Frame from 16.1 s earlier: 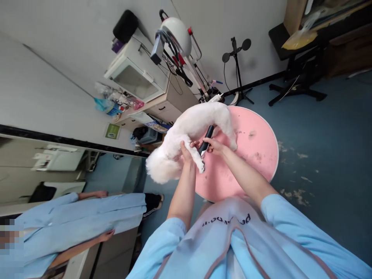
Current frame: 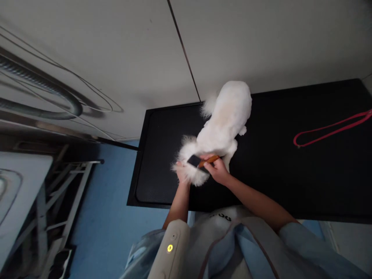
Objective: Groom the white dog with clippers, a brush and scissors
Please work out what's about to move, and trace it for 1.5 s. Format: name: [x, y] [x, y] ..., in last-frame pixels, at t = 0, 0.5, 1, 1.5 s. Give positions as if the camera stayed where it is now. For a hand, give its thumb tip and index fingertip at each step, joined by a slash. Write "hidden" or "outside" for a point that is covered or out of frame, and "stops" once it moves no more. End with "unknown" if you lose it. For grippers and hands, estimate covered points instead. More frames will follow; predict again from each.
slicker brush with orange handle: [201, 161] [207, 156] [218, 150] [229, 149]
left hand: [178, 159]/[188, 161] [189, 168]/[192, 164] [195, 170]/[194, 165] [207, 175]/[208, 172]
right hand: [205, 158]/[206, 156] [208, 155]/[208, 152] [216, 153]/[216, 150] [228, 145]/[229, 146]

